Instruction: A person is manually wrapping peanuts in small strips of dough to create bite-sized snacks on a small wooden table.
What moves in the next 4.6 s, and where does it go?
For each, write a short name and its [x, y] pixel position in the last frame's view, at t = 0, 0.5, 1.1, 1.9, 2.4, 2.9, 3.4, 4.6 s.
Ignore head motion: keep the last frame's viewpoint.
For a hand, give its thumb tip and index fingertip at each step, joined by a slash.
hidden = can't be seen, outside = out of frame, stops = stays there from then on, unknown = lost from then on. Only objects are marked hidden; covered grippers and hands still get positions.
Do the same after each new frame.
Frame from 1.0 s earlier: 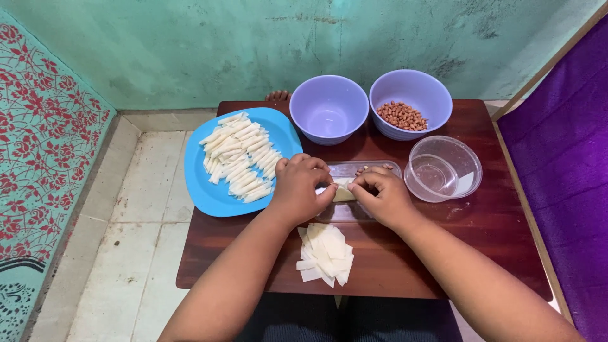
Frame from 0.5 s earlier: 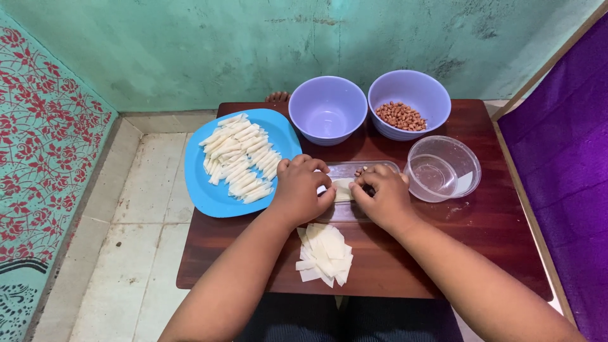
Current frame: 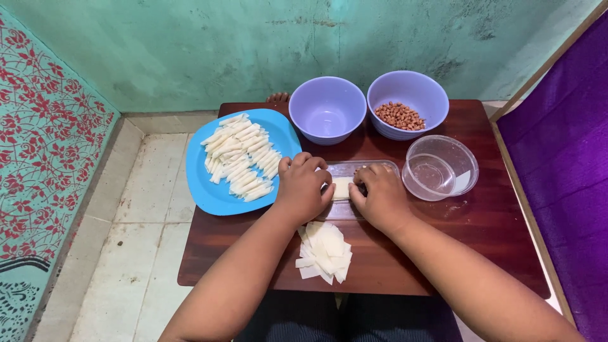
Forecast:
thin white dough strip: hidden hidden hidden [347, 226] [347, 226] [347, 226] [346, 226] [344, 186]
left hand: [330, 185]/[327, 184] [325, 180]/[328, 175] [330, 182]/[333, 177] [346, 214]/[343, 189] [332, 182]/[338, 183] [322, 187]/[334, 187] [321, 185]/[338, 183] [339, 189]/[339, 184]
right hand: [351, 184]/[357, 182] [331, 237]/[333, 227] [331, 239]/[333, 233] [356, 201]/[353, 198] [359, 188]/[356, 181] [363, 191]/[355, 189] [348, 218]/[352, 214] [357, 187]/[354, 181]

